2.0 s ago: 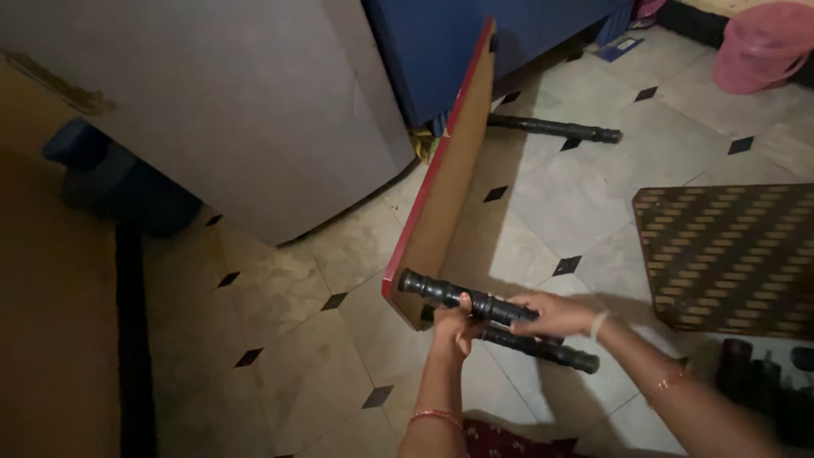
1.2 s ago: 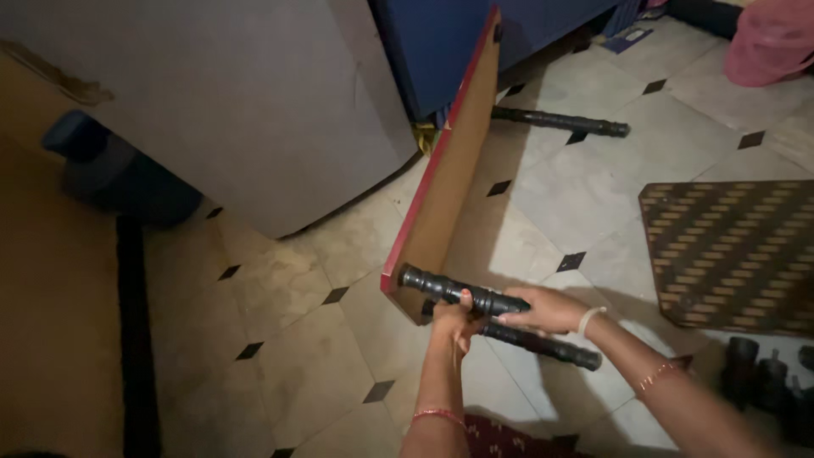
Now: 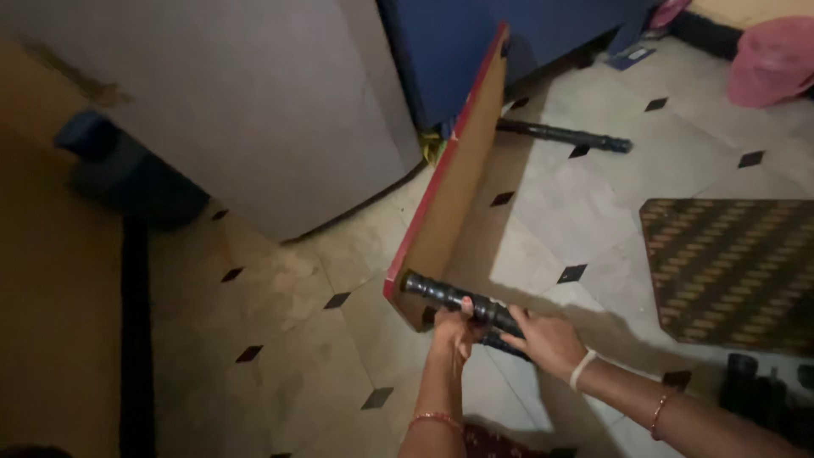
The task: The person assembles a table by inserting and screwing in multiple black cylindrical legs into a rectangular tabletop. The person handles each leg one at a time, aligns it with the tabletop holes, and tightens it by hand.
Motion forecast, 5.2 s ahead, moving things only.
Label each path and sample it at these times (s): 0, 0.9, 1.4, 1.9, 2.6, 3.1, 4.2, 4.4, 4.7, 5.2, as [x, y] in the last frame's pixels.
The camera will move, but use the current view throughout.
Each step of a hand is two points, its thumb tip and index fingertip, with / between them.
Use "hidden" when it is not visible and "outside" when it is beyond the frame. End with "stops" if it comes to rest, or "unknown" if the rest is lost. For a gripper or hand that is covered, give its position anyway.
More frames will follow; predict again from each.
short black leg segment: [528, 328] [544, 322] [746, 309] outside outside outside outside outside hidden hidden
left hand: [470, 299]/[472, 302] [472, 301]/[474, 305] [545, 324]/[535, 346] [546, 373]/[533, 330] [567, 379]/[558, 333] [570, 376]/[560, 331] [559, 380]/[553, 335] [547, 390]/[561, 352] [503, 383]/[502, 342] [398, 374]/[390, 335]
right hand: [507, 336]/[519, 312] [540, 341]/[532, 313] [723, 315]/[724, 289] [774, 406]/[812, 406] [747, 415]/[777, 417] [755, 428]/[767, 404] [674, 406]/[680, 376] [646, 358]/[651, 336] [574, 313]/[570, 301] [518, 290]/[510, 289]

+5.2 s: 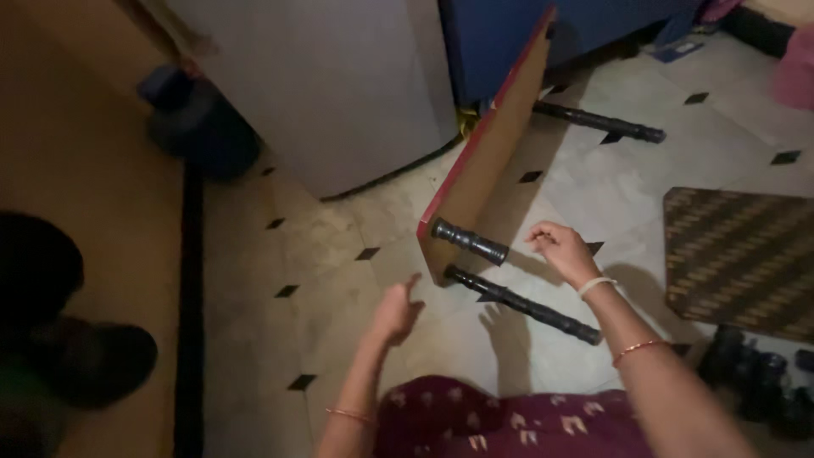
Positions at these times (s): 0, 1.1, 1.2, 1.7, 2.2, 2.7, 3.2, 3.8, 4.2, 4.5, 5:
red-edged wooden tabletop: [490, 159] [494, 141] [497, 141] [493, 142] [492, 143] [491, 143] [486, 136] stops
left hand: [423, 306]/[418, 273] [460, 253]/[437, 232] [459, 253]/[437, 232] [455, 243]/[438, 240] [458, 247]/[443, 239] [457, 247]/[445, 234] [457, 242]/[445, 233] [463, 246]/[447, 237] stops
right hand: [538, 241]/[531, 241] [487, 275]/[485, 270] [492, 272]/[489, 265] [476, 265]/[484, 268] [470, 253]/[473, 259] [468, 264]/[475, 250] [486, 267]/[492, 240] [479, 253]/[476, 257] [479, 276]/[484, 251] [476, 268]/[484, 254] [472, 266]/[481, 249]

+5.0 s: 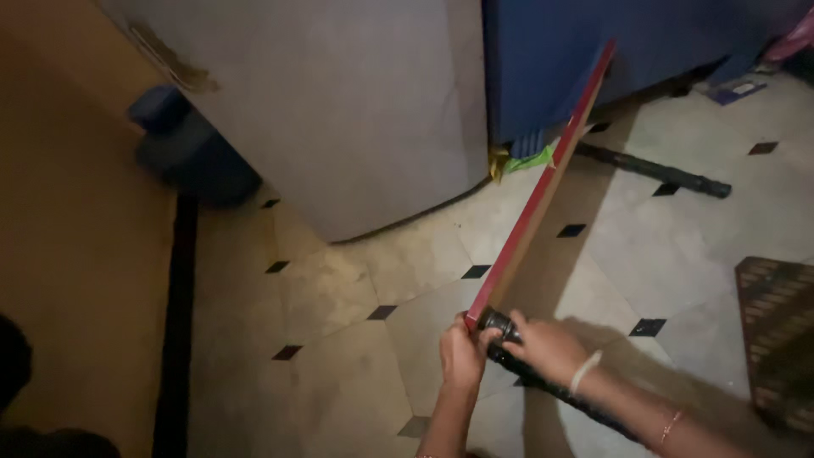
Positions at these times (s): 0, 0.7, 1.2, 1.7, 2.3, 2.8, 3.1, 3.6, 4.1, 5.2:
red-edged wooden tabletop: [543, 197] [540, 192] [542, 193] [538, 211] [536, 218] stops
short black leg segment: [525, 342] [523, 344] [554, 344] [641, 347] outside outside outside outside outside outside
left hand: [496, 326]/[476, 315] [491, 327]/[476, 315] [487, 327]/[477, 313] [511, 336]/[462, 287] [704, 408]/[669, 349] outside outside outside [757, 444]/[744, 414] [640, 454]/[638, 399]
right hand: [506, 346]/[516, 324] [510, 370]/[511, 338] [532, 358]/[530, 318] [627, 374]/[618, 319] outside outside outside outside outside outside

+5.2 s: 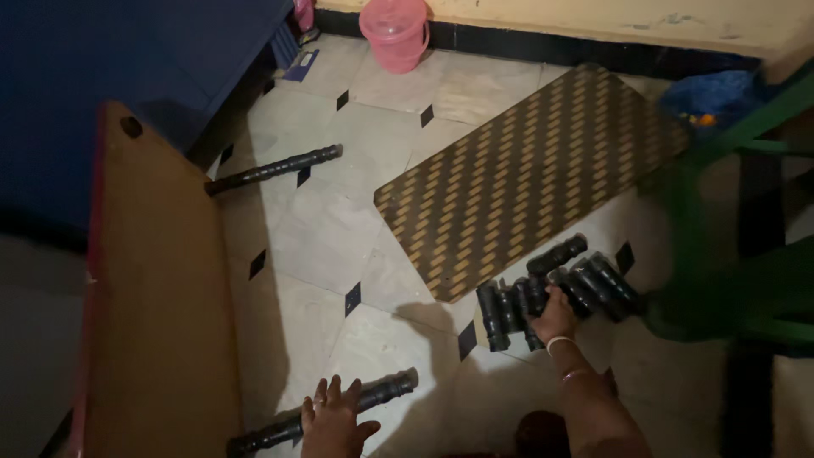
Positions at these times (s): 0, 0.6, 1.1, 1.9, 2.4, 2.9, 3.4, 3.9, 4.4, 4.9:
red-edged wooden tabletop: [159, 299] [159, 299] [159, 299] [153, 318] [152, 309] [154, 311] [118, 344] [120, 383] [150, 404] [97, 313]
short black leg segment: [388, 387] [388, 387] [388, 387] [388, 387] [385, 387] [397, 379] [368, 441] [468, 438] [511, 388] [456, 276]
long black table leg: [287, 427] [287, 427] [287, 427] [302, 425] [312, 424] [272, 450] outside outside outside [282, 399]
left hand: [376, 429]/[355, 383] [375, 435]/[351, 389] [353, 454]/[324, 416] outside outside outside outside outside outside outside
right hand: [531, 317]/[548, 289] [522, 308]/[551, 277] [393, 333]/[393, 314] outside outside outside outside outside outside outside

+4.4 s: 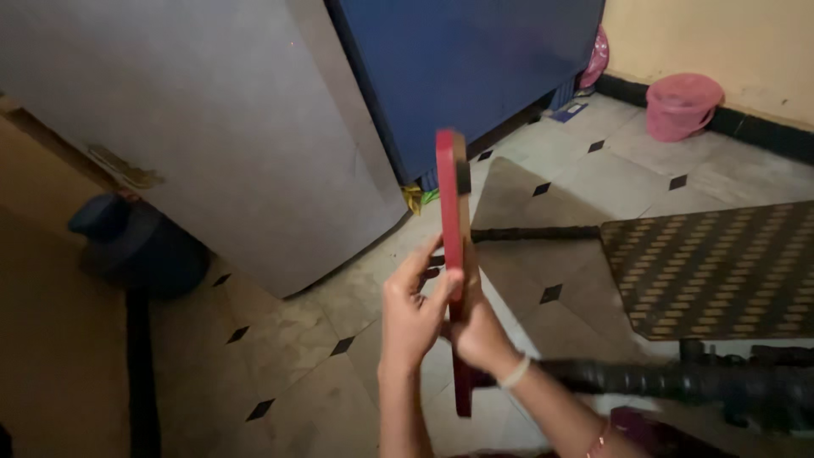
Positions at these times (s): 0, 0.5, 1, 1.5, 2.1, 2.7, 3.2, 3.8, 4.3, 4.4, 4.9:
red-edged wooden tabletop: [455, 248] [445, 185] [443, 169] [380, 189] [395, 198] [398, 200] [396, 200] [384, 203] [382, 190] [381, 193] [383, 197]
short black leg segment: [757, 385] [739, 277] [740, 273] [731, 265] [647, 244] [668, 190] [670, 165] [646, 194] [648, 205] [647, 192] [643, 193]
long black table leg: [585, 377] [571, 277] [569, 268] [519, 276] [477, 218] [488, 184] [489, 173] [465, 180] stops
left hand: [460, 273]/[442, 237] [476, 275]/[431, 244] [450, 255]/[424, 232] [355, 264]/[323, 240] [343, 186]/[337, 142] [355, 174]/[370, 134] [366, 163]/[381, 158] [483, 177]/[484, 166] [487, 181]/[490, 175] [485, 180]/[488, 174] [495, 189]/[504, 160]
right hand: [426, 318]/[463, 239] [419, 220]/[441, 139] [514, 282]/[492, 248] [452, 291]/[420, 261] [532, 250]/[513, 212] [535, 205]/[520, 173] [528, 186]/[506, 168] [511, 220]/[503, 188] [607, 219]/[595, 205] [606, 201]/[597, 187] [602, 197]/[592, 164]

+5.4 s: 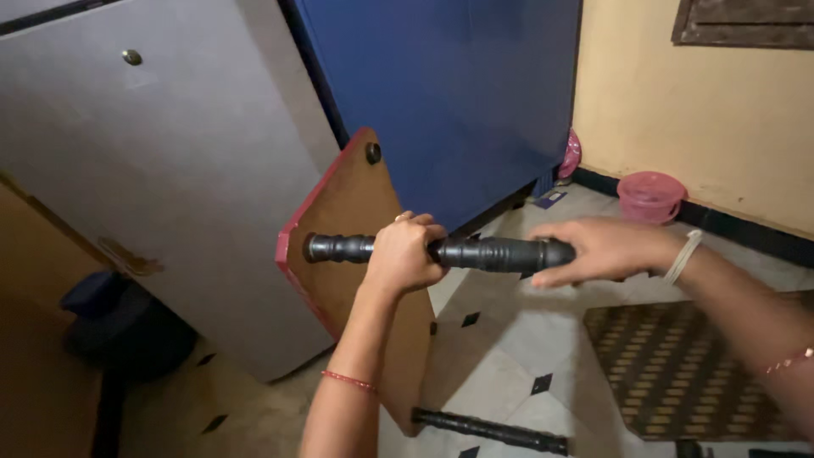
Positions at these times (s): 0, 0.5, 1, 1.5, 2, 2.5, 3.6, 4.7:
red-edged wooden tabletop: [356, 274] [359, 268] [365, 265] [365, 264] [367, 265] [365, 262] [364, 268] [373, 243]
short black leg segment: [589, 257] [589, 244] [625, 262] [633, 272] [644, 279] [624, 261] [628, 281] [709, 286]
long black table leg: [426, 252] [426, 243] [450, 254] [454, 257] [458, 259] [449, 254] [445, 255] [423, 249]
left hand: [440, 257]/[443, 241] [458, 281]/[435, 231] [486, 276]/[463, 253] [485, 282]/[464, 260] [484, 285]/[468, 261] [463, 278]/[457, 257] [448, 264]/[458, 255] [443, 265]/[453, 245]
right hand: [529, 288]/[525, 255] [559, 255]/[531, 223] [576, 273]/[569, 259] [601, 252]/[590, 268] [629, 240]/[605, 267] [621, 242]/[615, 240] [601, 280]/[587, 265] [703, 313]/[707, 280]

